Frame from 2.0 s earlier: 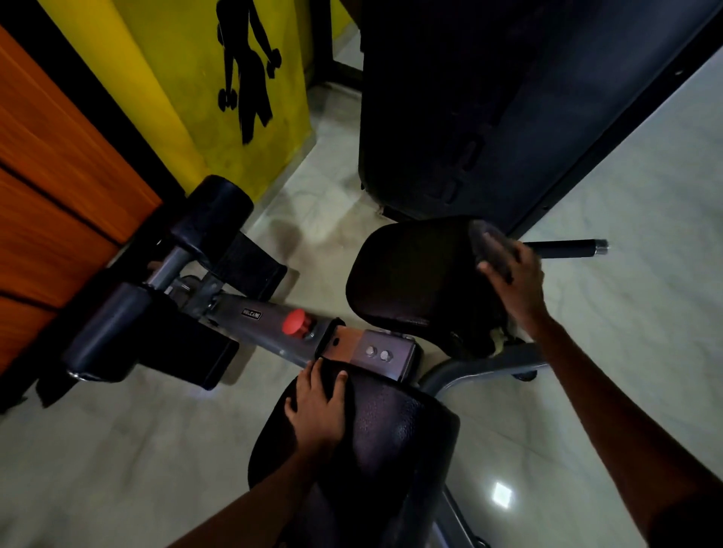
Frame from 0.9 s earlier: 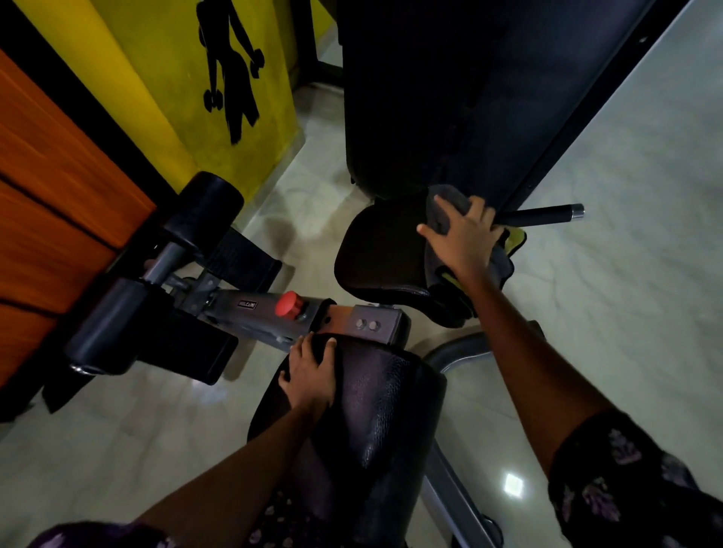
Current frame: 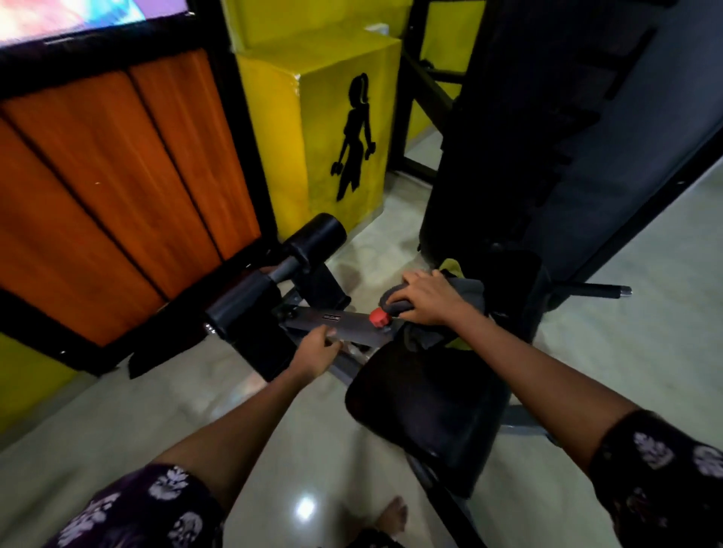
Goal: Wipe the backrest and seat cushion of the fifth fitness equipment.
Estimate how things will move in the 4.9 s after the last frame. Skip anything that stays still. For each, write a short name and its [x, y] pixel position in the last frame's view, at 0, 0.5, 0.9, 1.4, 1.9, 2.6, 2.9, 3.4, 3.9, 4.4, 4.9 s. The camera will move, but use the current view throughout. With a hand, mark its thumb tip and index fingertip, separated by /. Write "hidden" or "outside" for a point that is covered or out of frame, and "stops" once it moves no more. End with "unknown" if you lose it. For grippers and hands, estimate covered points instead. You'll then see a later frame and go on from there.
grey and yellow cleaning cloth: [443, 311] [297, 324] [282, 274] [296, 245] [313, 242] [325, 241] [325, 240] [327, 234] [330, 234] [321, 235] [314, 245]
left hand: [339, 341]/[334, 333] [222, 326]/[215, 316] [220, 263]/[217, 258] [252, 248]/[252, 252] [283, 245]/[281, 239] [288, 240]/[288, 240] [288, 239]/[288, 240] [294, 238]/[286, 242] [311, 253]/[286, 237] [306, 264]/[283, 241] [305, 258]/[283, 241]
right hand: [396, 312]/[389, 300] [266, 299]/[264, 285] [260, 249]/[259, 241] [278, 228]/[282, 223] [304, 234]/[310, 231] [316, 233]/[322, 223] [316, 232]/[320, 221] [316, 229]/[317, 222] [315, 231]/[318, 221] [307, 236]/[304, 228] [304, 250]/[295, 242]

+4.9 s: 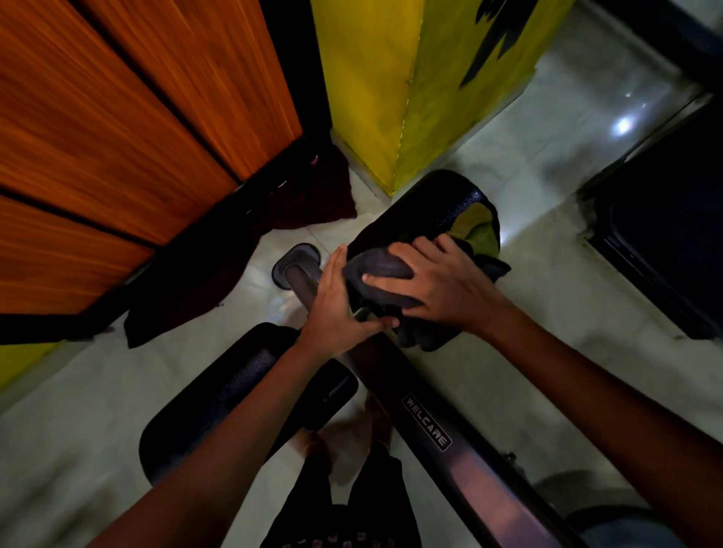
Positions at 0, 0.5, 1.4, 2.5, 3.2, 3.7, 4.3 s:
grey and yellow cleaning cloth: [427, 282] [483, 237] [459, 252] [449, 251] [443, 267] [485, 228] [428, 267]
left hand: [397, 315]/[346, 244] [395, 296]/[347, 235] [396, 293]/[352, 232] [406, 298]/[346, 231] [410, 306]/[350, 239] [409, 311]/[349, 232] [407, 320]/[348, 244]
right hand: [397, 295]/[377, 262] [453, 213]/[447, 177] [443, 249]/[428, 209] [413, 246]/[404, 210] [428, 275]/[410, 229] [460, 214]/[464, 175] [397, 280]/[382, 240]

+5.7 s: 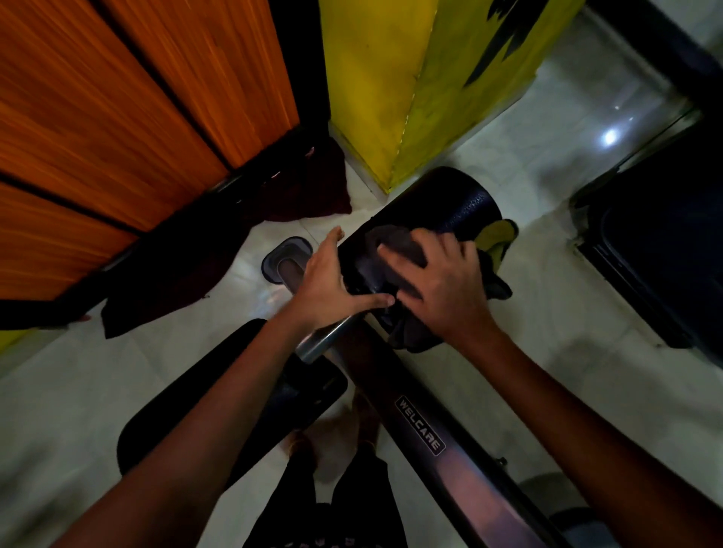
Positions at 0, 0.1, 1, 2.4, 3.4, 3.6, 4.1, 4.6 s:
grey and yellow cleaning cloth: [427, 277] [428, 283] [424, 278] [493, 227] [421, 334] [380, 379] [305, 514] [273, 410]
black padded roller: [421, 235] [427, 233] [424, 235] [430, 237] [436, 235] stops
black padded roller: [203, 404] [203, 404] [203, 404] [203, 404] [203, 404] [203, 404] [216, 415] [245, 392]
left hand: [396, 302]/[343, 228] [399, 306]/[354, 230] [401, 319]/[346, 242] [410, 305]/[358, 219] [348, 350]/[341, 280] [297, 400]/[280, 326] [214, 520]/[143, 445] [211, 494]/[135, 406]
right hand: [398, 281]/[390, 239] [411, 290]/[389, 252] [399, 289]/[383, 245] [461, 185]/[468, 151] [395, 318]/[394, 275] [348, 363]/[343, 317] [273, 492]/[276, 434] [219, 395]/[240, 354]

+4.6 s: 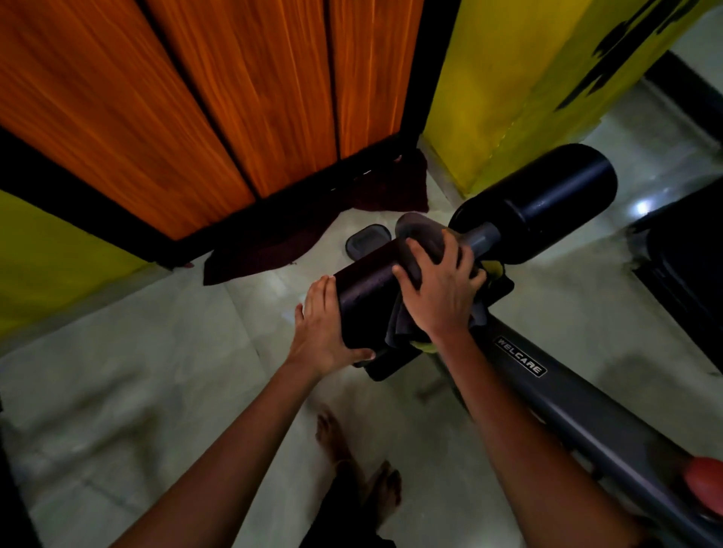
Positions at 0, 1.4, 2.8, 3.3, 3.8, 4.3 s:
grey and yellow cleaning cloth: [435, 288] [387, 330] [392, 334] [413, 314] [395, 330] [438, 292]
left hand: [375, 349]/[328, 272] [346, 348]/[319, 268] [355, 345]/[310, 270] [374, 360]/[321, 285] [370, 359]/[320, 291] [369, 333]/[325, 287]
right hand: [398, 269]/[413, 245] [361, 347]/[344, 307] [372, 347]/[343, 309] [401, 312]/[387, 271] [375, 340]/[350, 300] [417, 272]/[415, 239]

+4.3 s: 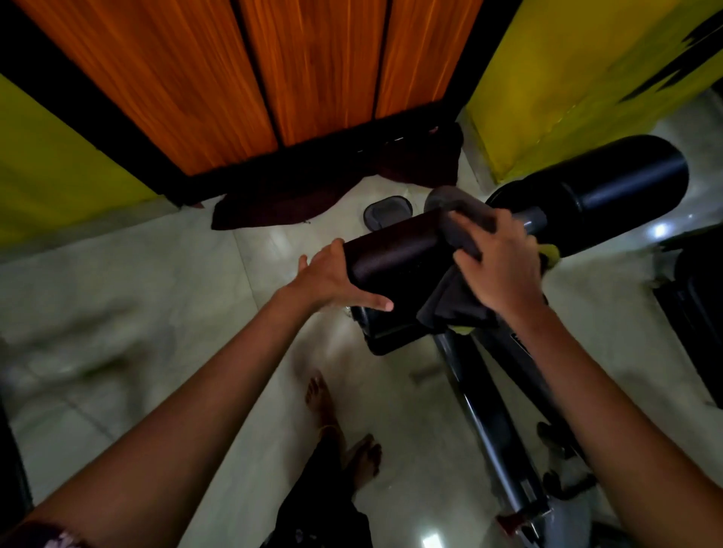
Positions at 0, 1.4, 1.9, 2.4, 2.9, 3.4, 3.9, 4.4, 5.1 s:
grey and yellow cleaning cloth: [474, 271] [467, 276] [453, 296] [416, 312] [456, 281] [446, 290] [448, 286] [446, 287] [476, 266]
left hand: [392, 302]/[349, 246] [399, 329]/[344, 242] [397, 329]/[350, 252] [362, 282]/[350, 236] [398, 325]/[353, 240] [383, 318]/[353, 242] [381, 323]/[351, 235] [386, 345]/[346, 257] [384, 315]/[353, 236]
right hand: [455, 245]/[459, 210] [449, 249]/[443, 214] [427, 303]/[412, 256] [391, 327]/[375, 279] [430, 275]/[420, 231] [419, 286]/[414, 235] [421, 297]/[398, 250] [424, 277]/[417, 231] [453, 254]/[445, 210]

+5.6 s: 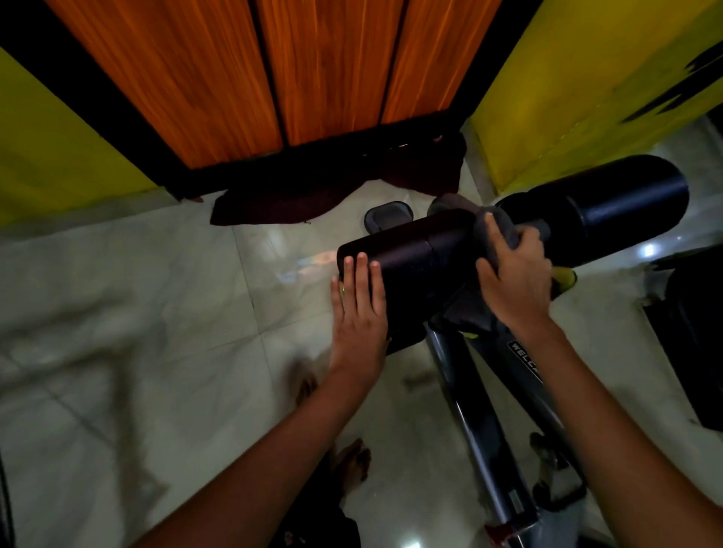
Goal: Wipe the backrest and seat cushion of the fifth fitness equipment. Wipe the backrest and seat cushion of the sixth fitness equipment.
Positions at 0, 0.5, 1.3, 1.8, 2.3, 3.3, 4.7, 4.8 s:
grey and yellow cleaning cloth: [497, 280] [490, 277] [483, 261] [502, 267] [462, 295] [645, 378] hidden hidden
black padded roller: [413, 267] [429, 262] [419, 272] [417, 266] [421, 270] [493, 339] hidden hidden
left hand: [387, 340]/[366, 263] [403, 321]/[364, 244] [399, 347]/[363, 271] [409, 335]/[376, 250] [407, 360]/[385, 273] [471, 280]/[453, 204] unknown
right hand: [474, 253]/[487, 209] [475, 259]/[476, 217] [421, 253]/[414, 216] [457, 226]/[456, 198] [426, 292]/[431, 247] [668, 244]/[660, 137] unknown

